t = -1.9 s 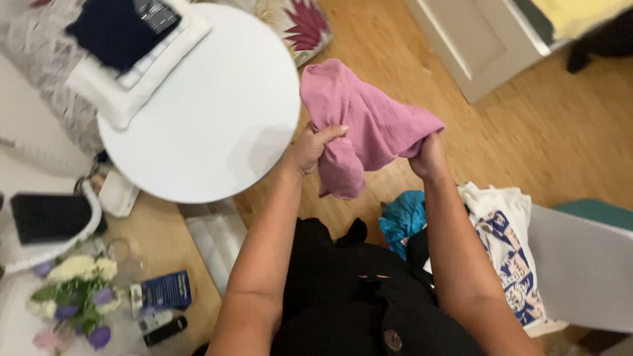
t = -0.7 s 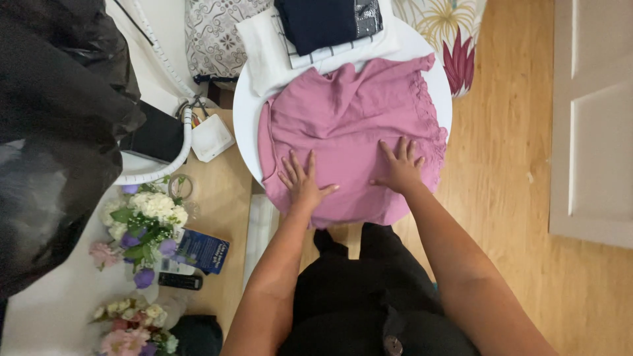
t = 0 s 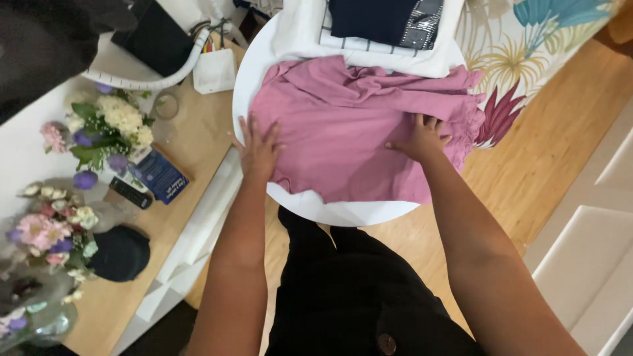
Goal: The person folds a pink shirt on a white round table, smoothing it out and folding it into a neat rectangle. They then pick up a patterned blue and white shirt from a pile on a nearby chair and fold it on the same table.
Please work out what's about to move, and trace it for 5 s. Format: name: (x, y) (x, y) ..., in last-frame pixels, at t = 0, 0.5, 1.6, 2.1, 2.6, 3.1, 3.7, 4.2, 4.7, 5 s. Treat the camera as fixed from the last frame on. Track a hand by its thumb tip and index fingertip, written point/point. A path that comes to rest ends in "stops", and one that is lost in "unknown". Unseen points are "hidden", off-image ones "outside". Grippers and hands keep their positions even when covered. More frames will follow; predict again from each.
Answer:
pink shirt: (361, 131) (363, 142) (366, 139) (365, 140) (366, 138) (364, 134) (367, 138) (370, 141) (370, 134) (371, 128)
left hand: (286, 147)/(278, 120) (334, 177)/(311, 151) (339, 213)/(343, 187) (329, 211)/(343, 189) (331, 196)/(329, 182) (323, 189)/(319, 184) (315, 183)/(320, 177) (305, 185)/(310, 185) (300, 169)/(306, 160) (312, 145)/(306, 141)
right hand: (385, 147)/(418, 104) (399, 166)/(415, 141) (349, 209)/(353, 184) (346, 228)/(345, 191) (350, 214)/(354, 190) (380, 194)/(373, 180) (391, 204)/(382, 194) (405, 220)/(399, 208) (432, 187)/(427, 182) (437, 162)/(430, 159)

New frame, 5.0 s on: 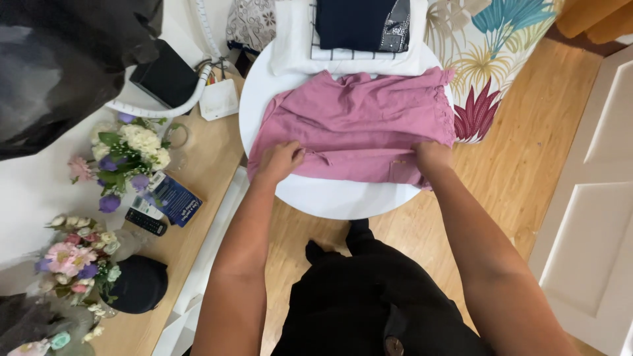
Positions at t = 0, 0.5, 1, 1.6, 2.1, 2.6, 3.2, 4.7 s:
left hand: (303, 151)/(297, 149) (308, 133)/(301, 122) (327, 171)/(319, 147) (326, 179)/(318, 153) (359, 187)/(360, 161) (367, 186)/(362, 155) (372, 196)/(367, 161) (266, 191)/(264, 184)
right hand: (419, 152)/(412, 151) (417, 155)/(413, 135) (400, 182)/(401, 168) (442, 166)/(444, 142) (420, 178)/(428, 171) (450, 173)/(449, 170) (394, 170)/(386, 149) (261, 150)/(268, 146)

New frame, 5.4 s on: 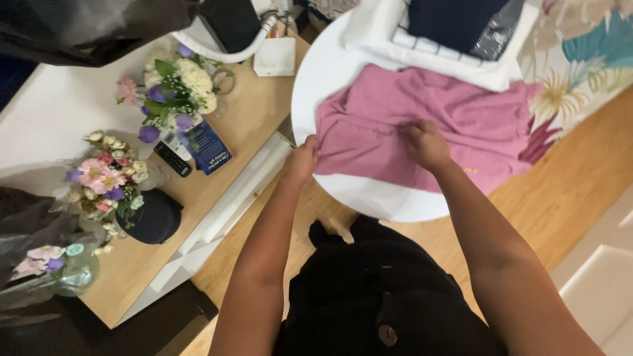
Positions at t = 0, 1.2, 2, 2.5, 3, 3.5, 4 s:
left hand: (318, 152)/(314, 138) (361, 159)/(363, 137) (380, 166)/(389, 138) (418, 191)/(422, 156) (423, 196)/(422, 153) (418, 199)/(422, 155) (381, 179)/(389, 156)
right hand: (408, 141)/(402, 132) (408, 178)/(412, 162) (497, 180)/(509, 162) (516, 167)/(519, 165) (451, 185)/(455, 165) (462, 185)/(469, 161) (464, 196)/(466, 171)

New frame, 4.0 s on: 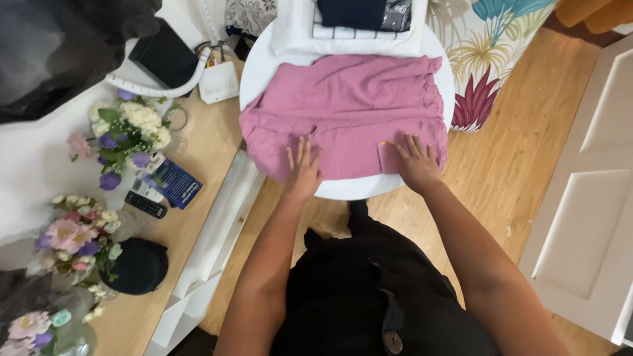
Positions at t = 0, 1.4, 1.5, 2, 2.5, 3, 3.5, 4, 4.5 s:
pink shirt: (346, 119) (333, 117) (333, 116) (336, 124) (339, 122) (340, 128) (338, 128) (332, 125) (331, 127)
left hand: (320, 172)/(321, 148) (328, 162)/(332, 135) (329, 161)/(331, 134) (308, 147)/(304, 137) (308, 138)/(302, 133) (311, 138)/(304, 126) (348, 162)/(344, 133) (324, 135)/(321, 118) (291, 78)/(294, 69)
right hand: (399, 166)/(394, 142) (331, 94)/(323, 78) (330, 96)/(323, 84) (402, 135)/(398, 124) (428, 128)/(429, 124) (415, 136)/(426, 112) (368, 156)/(376, 131) (380, 136)/(389, 115) (407, 70)/(412, 65)

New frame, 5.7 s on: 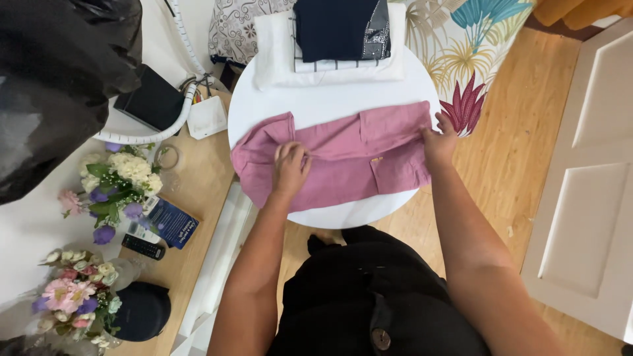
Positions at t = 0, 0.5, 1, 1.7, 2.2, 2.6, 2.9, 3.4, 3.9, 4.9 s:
pink shirt: (334, 158) (333, 155) (336, 166) (328, 157) (328, 151) (324, 150) (325, 147) (326, 145) (324, 149) (327, 154)
left hand: (310, 158)/(306, 155) (315, 176)/(316, 165) (317, 173)/(315, 168) (310, 183)/(310, 167) (301, 181)/(281, 154) (300, 179)/(279, 153) (259, 148)/(249, 135) (253, 125)/(253, 103) (231, 153)/(232, 142) (262, 181)/(262, 173)
right hand: (421, 127)/(437, 112) (416, 152)/(428, 143) (430, 124)/(436, 131) (355, 172)/(361, 139) (355, 162)/(362, 128) (326, 166)/(327, 130) (312, 168)/(311, 132) (311, 166)/(310, 131) (312, 169)/(311, 134) (316, 159)/(318, 153)

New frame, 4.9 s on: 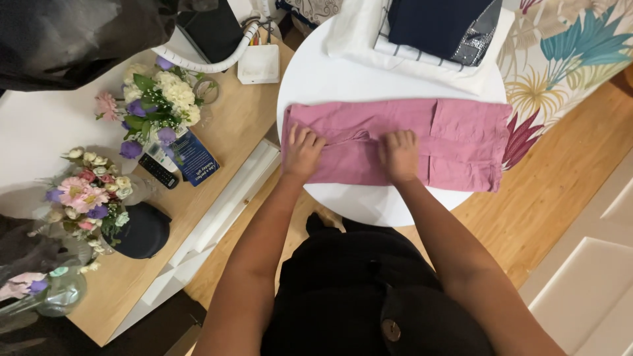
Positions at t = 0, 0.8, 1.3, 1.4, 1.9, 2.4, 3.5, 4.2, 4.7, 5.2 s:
pink shirt: (394, 143) (388, 139) (377, 141) (376, 140) (375, 143) (374, 141) (346, 140) (357, 141) (359, 144) (375, 145)
left hand: (319, 149)/(322, 142) (334, 149)/(332, 120) (368, 160)/(366, 132) (368, 161)/(366, 133) (367, 162)/(365, 135) (369, 162)/(367, 134) (365, 164)/(364, 135) (344, 190)/(357, 165) (342, 196)/(357, 168) (363, 192)/(373, 169)
right hand: (379, 145)/(383, 140) (390, 167)/(398, 142) (419, 163)/(431, 141) (420, 166)/(431, 143) (460, 157)/(484, 144) (463, 155)/(475, 145) (381, 164)/(382, 139) (391, 194)/(392, 170) (396, 197)/(393, 177) (420, 185)/(419, 169)

